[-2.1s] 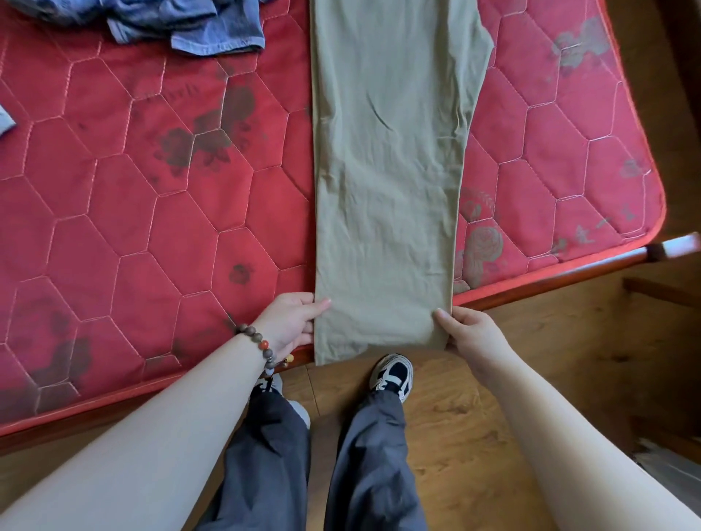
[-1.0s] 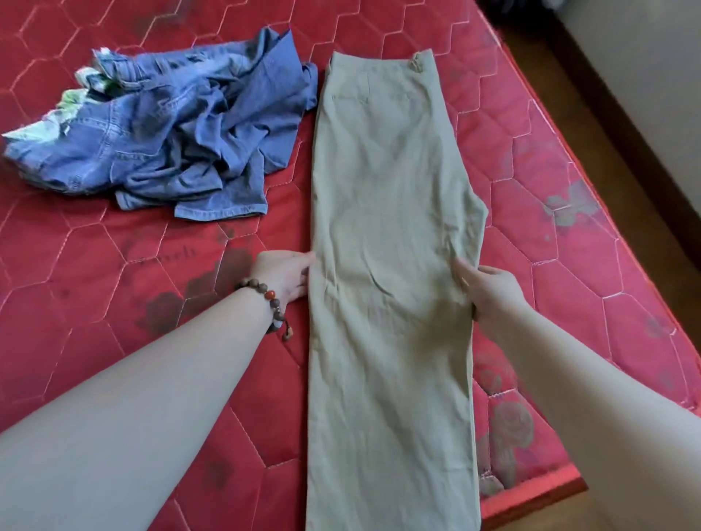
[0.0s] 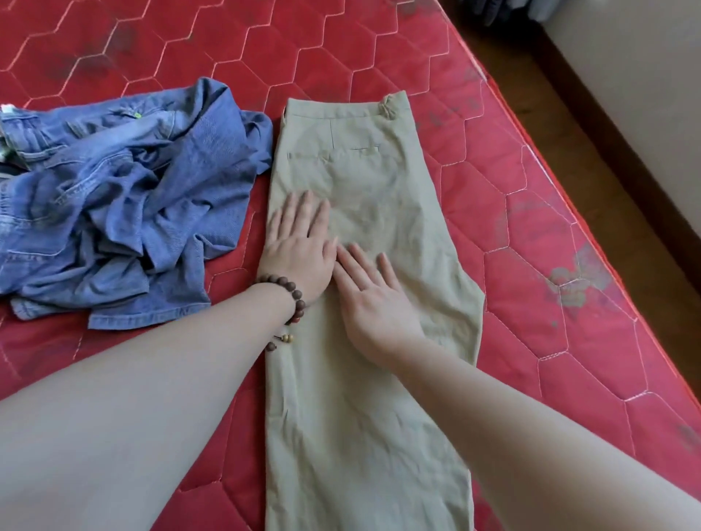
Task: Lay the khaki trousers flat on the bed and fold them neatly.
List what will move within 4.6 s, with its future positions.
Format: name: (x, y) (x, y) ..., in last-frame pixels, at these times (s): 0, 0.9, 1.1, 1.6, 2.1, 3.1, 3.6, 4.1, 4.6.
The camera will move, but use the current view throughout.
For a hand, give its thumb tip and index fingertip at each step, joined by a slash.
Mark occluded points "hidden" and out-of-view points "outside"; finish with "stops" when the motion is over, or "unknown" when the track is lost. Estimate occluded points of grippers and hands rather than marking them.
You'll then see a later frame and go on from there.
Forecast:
khaki trousers: (367, 328) (371, 261) (365, 264) (360, 314) (372, 356) (369, 393) (366, 451) (373, 457) (375, 418)
left hand: (330, 236)/(322, 197) (340, 254)/(320, 208) (336, 254)/(319, 210) (330, 245)/(321, 206) (359, 330)/(353, 282) outside/(336, 462) outside outside outside
right hand: (341, 291)/(328, 255) (350, 130)/(358, 106) (366, 155)/(366, 121) (369, 248)/(366, 206) (395, 323)/(398, 284) (425, 481)/(451, 429) outside outside outside

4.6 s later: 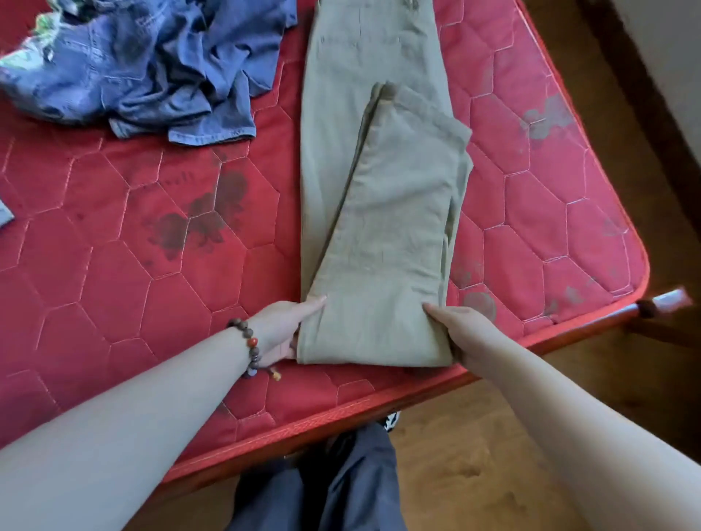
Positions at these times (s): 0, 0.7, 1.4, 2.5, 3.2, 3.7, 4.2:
khaki trousers: (381, 197) (377, 195) (375, 192) (374, 212) (376, 197) (373, 187) (374, 193)
left hand: (324, 303)/(331, 316) (314, 253)/(303, 270) (284, 301)/(314, 341) (348, 335)/(347, 293) (361, 268)/(355, 228) (363, 212)/(356, 167) (349, 202)/(337, 160)
right hand: (419, 309)/(413, 320) (418, 259)/(417, 263) (421, 325)/(420, 345) (352, 345)/(355, 304) (363, 281)/(366, 249) (370, 206)/(370, 172) (388, 199)/(399, 168)

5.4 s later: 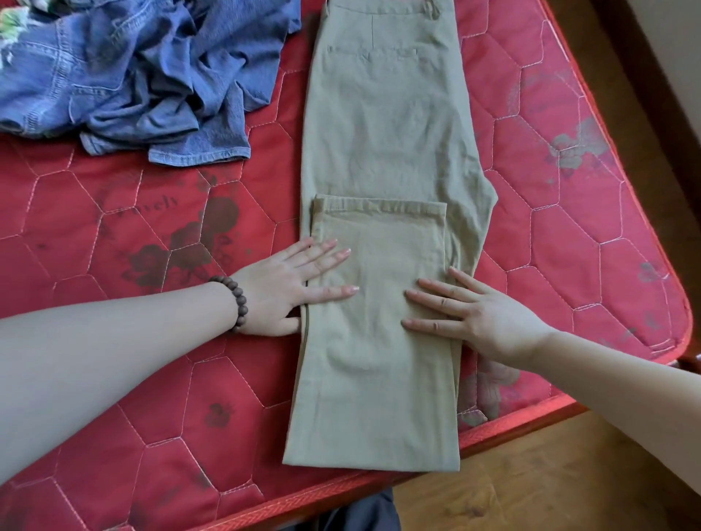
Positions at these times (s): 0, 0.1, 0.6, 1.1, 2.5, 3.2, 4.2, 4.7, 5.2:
khaki trousers: (386, 224) (388, 222) (392, 161) (397, 216) (404, 187) (401, 186) (404, 203) stops
left hand: (303, 309)/(355, 284) (306, 295)/(349, 283) (324, 197)/(330, 204) (330, 248)/(332, 259) (276, 216)/(304, 254) (372, 263)/(366, 214) (370, 220)/(347, 172) stops
right hand: (458, 325)/(406, 314) (461, 320)/(405, 310) (436, 210)/(443, 234) (452, 267)/(458, 286) (479, 269)/(476, 271) (423, 270)/(426, 235) (374, 121)/(355, 79) (422, 95)/(428, 55) (513, 133)/(531, 102)

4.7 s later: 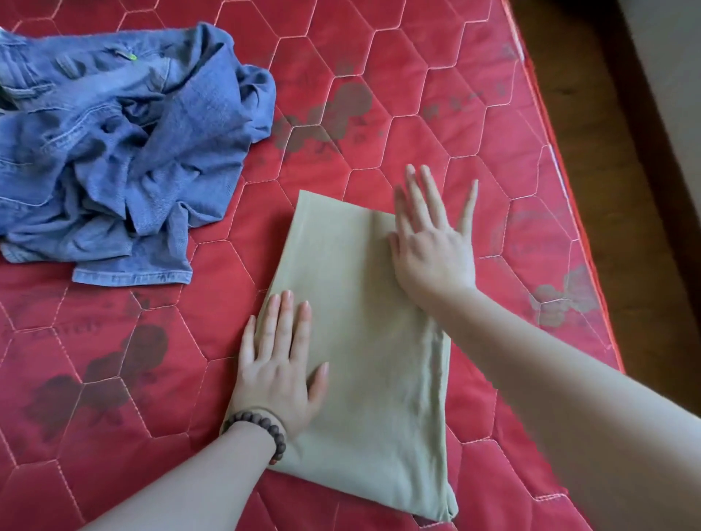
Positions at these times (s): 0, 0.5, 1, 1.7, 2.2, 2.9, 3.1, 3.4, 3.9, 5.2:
khaki trousers: (356, 350) (379, 363) (374, 383) (321, 456) outside outside hidden hidden outside outside
left hand: (318, 362)/(299, 303) (318, 359)/(299, 300) (321, 361)/(299, 302) (317, 366)/(306, 309) (214, 438)/(210, 380) outside outside outside outside outside
right hand: (393, 230)/(406, 187) (491, 288)/(516, 251) (390, 427)/(390, 378) (388, 275)/(398, 236) (324, 474)/(382, 428) (216, 451)/(200, 400) outside outside outside outside

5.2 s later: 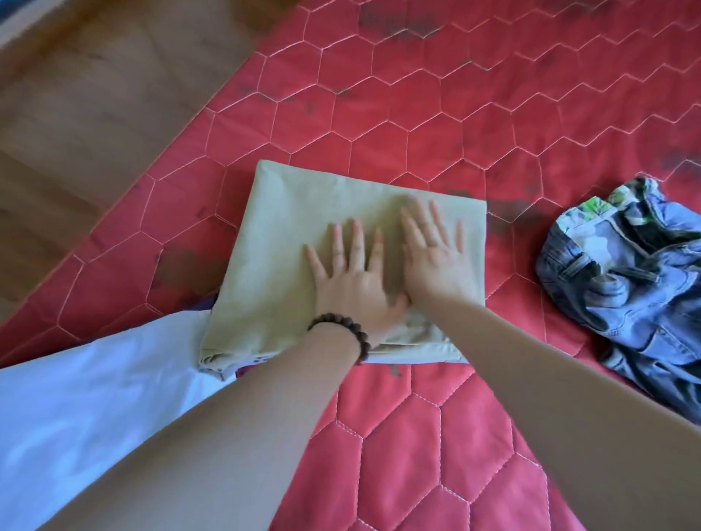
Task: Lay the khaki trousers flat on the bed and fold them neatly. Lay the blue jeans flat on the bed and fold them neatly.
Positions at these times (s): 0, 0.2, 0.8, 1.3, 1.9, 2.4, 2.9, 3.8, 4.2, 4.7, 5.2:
khaki trousers: (350, 263) (353, 259) (397, 259) (456, 366) stops
blue jeans: (633, 279) (633, 279) (633, 279) (675, 358) outside hidden hidden hidden hidden hidden hidden
left hand: (400, 288)/(376, 228) (399, 288)/(370, 232) (398, 290)/(370, 236) (424, 318)/(421, 281) unknown
right hand: (412, 244)/(408, 210) (390, 234)/(388, 201) (519, 271)/(553, 228) (569, 400)/(571, 371) unknown

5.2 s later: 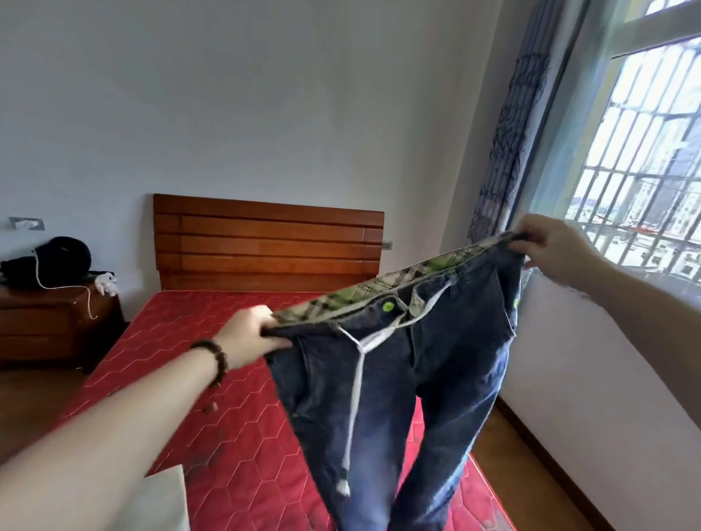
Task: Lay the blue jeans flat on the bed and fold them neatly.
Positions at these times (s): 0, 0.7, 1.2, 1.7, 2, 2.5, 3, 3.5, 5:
blue jeans: (405, 394) (344, 347) (348, 383) (332, 368) (340, 366) (308, 373) (282, 334) (280, 308) (324, 332)
left hand: (291, 343)/(280, 339) (237, 221)/(219, 225) (252, 244)/(248, 250) (335, 239)/(333, 232) (339, 232)/(341, 220) (327, 230)/(300, 203) (272, 204)/(274, 197) (272, 189)/(274, 181) (279, 167)/(278, 161)
right hand: (515, 247)/(516, 244) (496, 236)/(495, 233) (451, 247)/(451, 245) (347, 233)/(344, 229) (349, 253)/(349, 231) (318, 230)/(308, 220) (328, 248)/(318, 212) (346, 210)/(359, 182) (390, 299)/(395, 305)

